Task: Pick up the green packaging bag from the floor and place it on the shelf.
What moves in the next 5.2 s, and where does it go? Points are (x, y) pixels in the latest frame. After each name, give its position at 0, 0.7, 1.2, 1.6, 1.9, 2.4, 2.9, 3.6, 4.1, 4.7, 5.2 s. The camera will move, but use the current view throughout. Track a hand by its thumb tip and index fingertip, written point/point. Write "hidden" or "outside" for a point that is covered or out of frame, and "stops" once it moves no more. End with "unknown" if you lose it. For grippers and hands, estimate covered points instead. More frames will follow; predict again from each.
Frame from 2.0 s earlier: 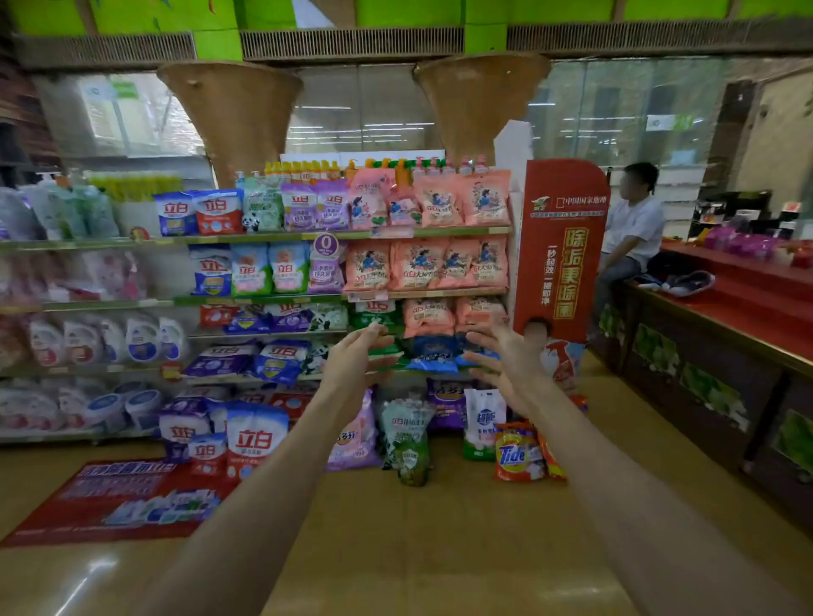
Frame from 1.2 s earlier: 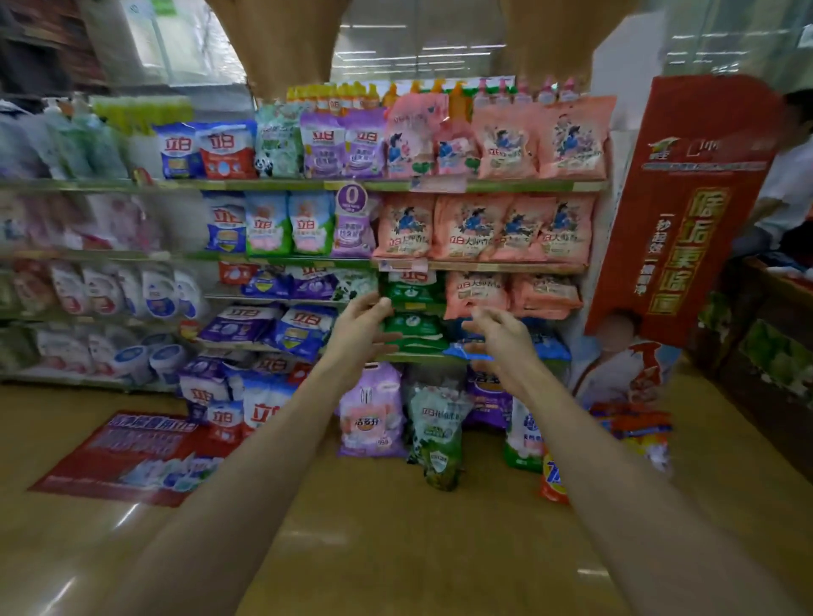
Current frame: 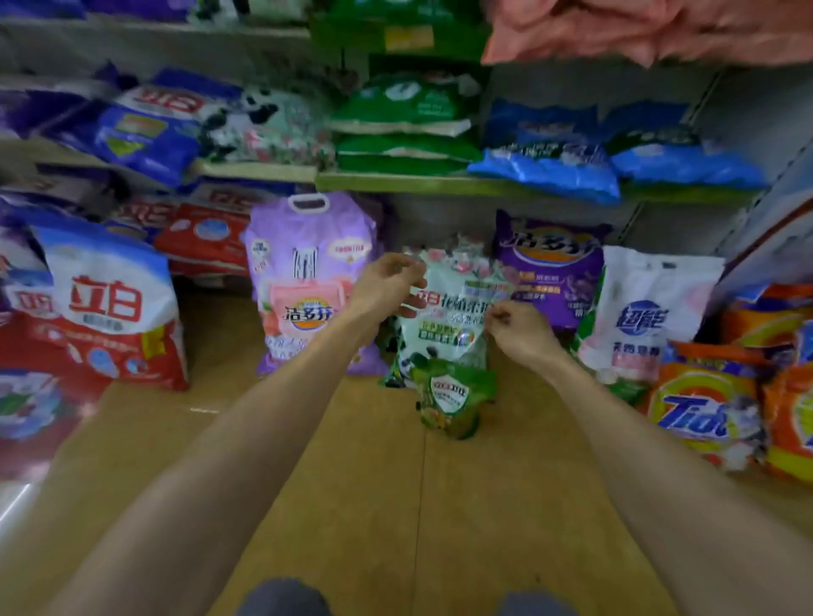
green detergent pouch with deer: (451, 399) (451, 399) (455, 345) outside hidden hidden hidden hidden hidden hidden outside
left hand: (420, 267)/(420, 269) (416, 331)/(419, 331) (386, 270)/(387, 279) outside unknown
right hand: (485, 316)/(479, 322) (479, 382)/(477, 386) (471, 275)/(469, 289) outside unknown

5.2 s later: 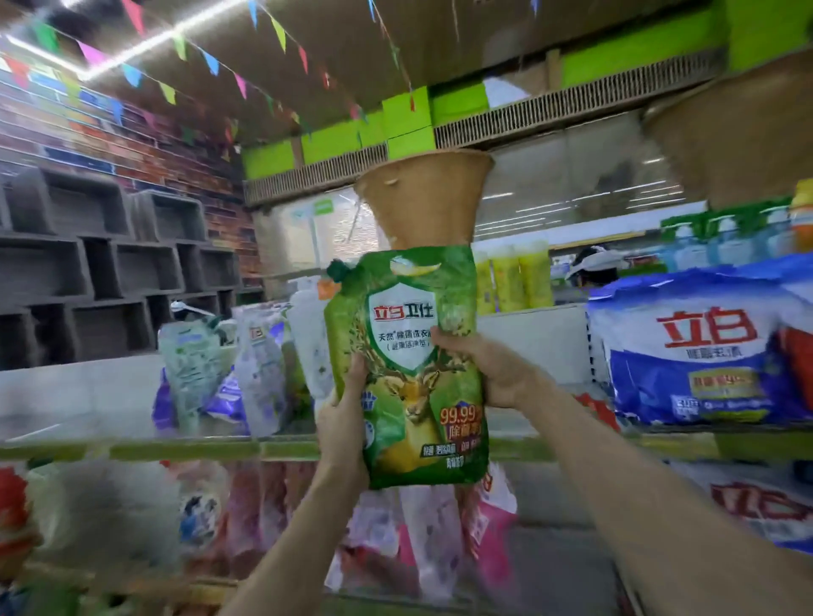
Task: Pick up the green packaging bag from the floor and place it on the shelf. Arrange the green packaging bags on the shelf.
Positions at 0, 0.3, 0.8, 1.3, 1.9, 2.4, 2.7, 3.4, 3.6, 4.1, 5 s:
green detergent pouch with deer: (409, 368) (479, 331) (542, 323) (556, 343) (539, 340) (543, 334) stops
green detergent pouch with deer: (405, 346) (405, 346) (405, 346) (405, 346) (405, 346) (405, 346) (405, 346) (435, 353) (462, 360) (451, 363) (464, 347)
left hand: (362, 350)/(371, 368) (443, 315)/(454, 333) (499, 338)/(494, 336) (524, 345)/(548, 354) (508, 340)/(520, 345) (399, 330)/(412, 334) (378, 332)/(391, 338) (374, 333)/(385, 337) (387, 340)/(396, 342) (423, 362)/(433, 377) (442, 352)/(448, 362)
right hand: (426, 342)/(412, 343) (485, 303)/(484, 306) (546, 295)/(545, 297) (537, 315)/(541, 322) (530, 295)/(553, 289) (456, 297)/(457, 299) (410, 341)/(424, 347) (459, 333)/(452, 347) (468, 333)/(467, 347) (451, 326)/(464, 352) (457, 350)/(480, 339)

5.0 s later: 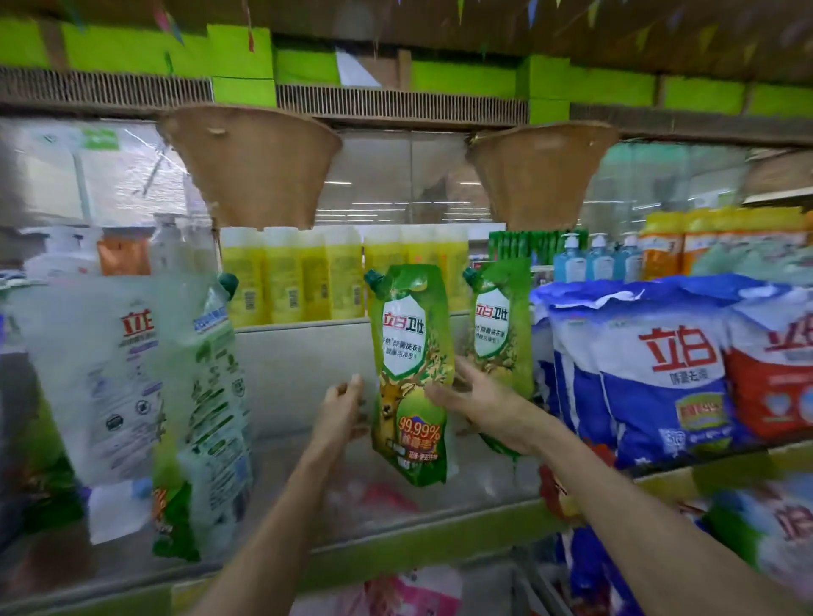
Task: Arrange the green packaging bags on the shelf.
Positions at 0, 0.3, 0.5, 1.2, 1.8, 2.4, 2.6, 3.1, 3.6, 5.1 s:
green detergent pouch with deer: (412, 372) (415, 369) (408, 368) (428, 361) (448, 358) (440, 365) stops
green detergent pouch with deer: (203, 417) (203, 417) (203, 417) (203, 417) (203, 417) (203, 417) (203, 417) (203, 417) (265, 400) (383, 370)
left hand: (356, 375)/(362, 389) (368, 367)/(377, 382) (350, 377)/(359, 389) (398, 388)/(396, 399) (423, 366)/(447, 372) (305, 371)/(331, 388) (198, 362)/(241, 398) (53, 425)/(91, 434) (173, 422)/(181, 412) (359, 394)/(367, 392)
right hand: (420, 383)/(427, 357) (444, 357)/(440, 350) (450, 343)/(444, 346) (460, 307)/(445, 316) (453, 298)/(446, 305) (433, 282)/(426, 293) (342, 316)/(341, 327) (98, 377)/(195, 316) (282, 329)/(281, 355) (384, 291)/(389, 270)

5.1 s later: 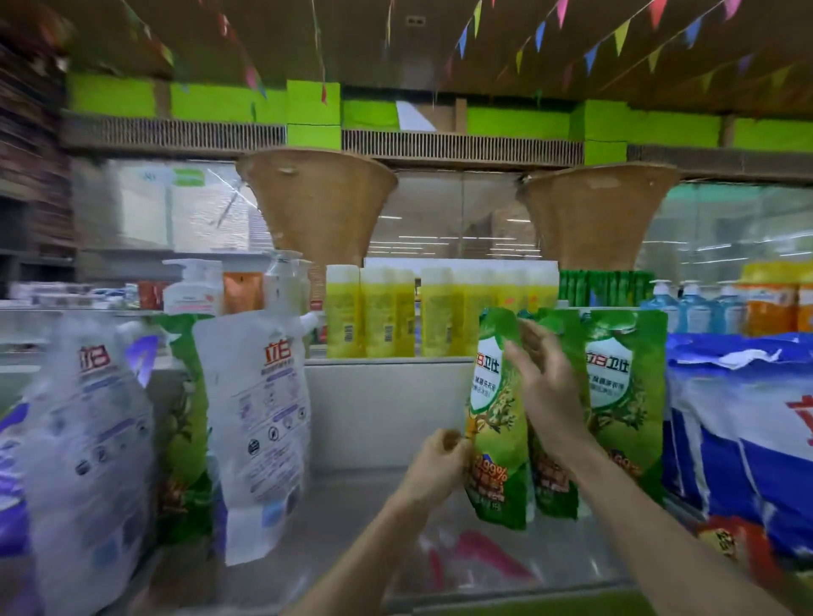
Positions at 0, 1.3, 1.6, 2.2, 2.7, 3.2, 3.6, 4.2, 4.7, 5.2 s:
green detergent pouch with deer: (185, 425) (185, 425) (185, 425) (175, 418) (205, 402) (279, 338) (433, 326) (438, 408) (448, 415) (446, 425)
purple and white detergent pouch: (257, 429) (288, 429) (306, 422) stops
left hand: (467, 439)/(471, 436) (181, 428)/(184, 423) (195, 425)/(199, 421) (143, 427)/(154, 434) (142, 409)/(151, 416) (203, 353)/(241, 355) (364, 342)/(393, 347) (406, 422)/(424, 435) (415, 419)/(447, 429) (351, 352)/(383, 365)
right hand: (510, 337)/(511, 316) (314, 342)/(295, 347) (336, 331)/(323, 340) (148, 419)/(177, 413) (235, 361)/(226, 374) (331, 298)/(320, 307) (475, 280)/(477, 297) (450, 374)/(441, 406) (444, 378)/(435, 371) (463, 276)/(446, 273)

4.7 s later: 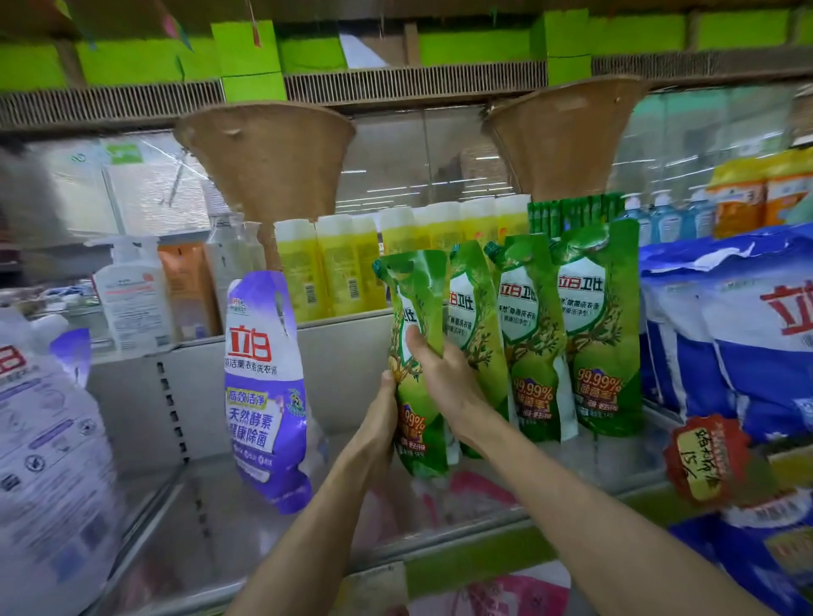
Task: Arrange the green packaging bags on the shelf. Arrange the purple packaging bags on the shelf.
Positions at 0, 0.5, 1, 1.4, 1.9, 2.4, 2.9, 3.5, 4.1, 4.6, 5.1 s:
green detergent pouch with deer: outside outside outside outside outside outside outside outside outside (125, 445) (387, 393)
left hand: (390, 371)/(425, 376) (296, 309)/(335, 319) outside/(32, 349) outside outside outside outside outside outside outside/(93, 442) (318, 418)/(339, 402)
right hand: (409, 324)/(401, 319) (408, 204)/(389, 203) (163, 287)/(136, 285) outside outside outside outside outside outside (155, 283)/(176, 303) (407, 293)/(400, 318)

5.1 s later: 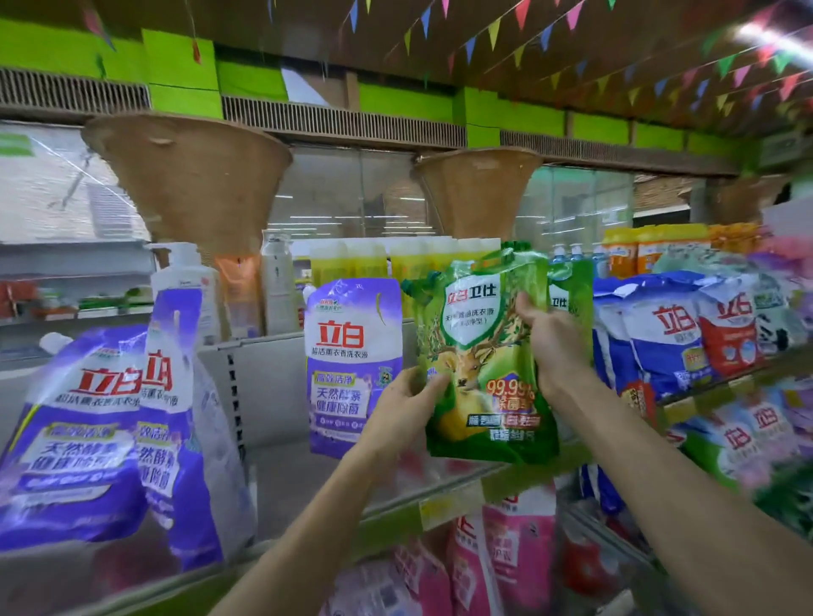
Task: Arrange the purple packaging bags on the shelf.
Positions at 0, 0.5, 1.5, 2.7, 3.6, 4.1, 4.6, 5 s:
green detergent pouch with deer: (486, 356) (428, 349) (408, 359) stops
purple and white detergent pouch: (354, 366) (354, 366) (354, 366) (322, 366) (364, 373) (361, 371) (364, 365) (364, 365)
left hand: (451, 370)/(434, 370) (427, 379)/(409, 374) (393, 388)/(398, 385) (266, 410)/(274, 421) (323, 374)/(363, 378) (313, 348)/(339, 362) (205, 324)/(254, 332) (51, 362)/(94, 371)
right hand: (515, 291)/(506, 306) (435, 303)/(422, 319) (408, 320)/(398, 307) (361, 343)/(372, 334) (378, 325)/(358, 326) (378, 292)/(377, 284) (313, 313)/(302, 314) (189, 348)/(197, 328)

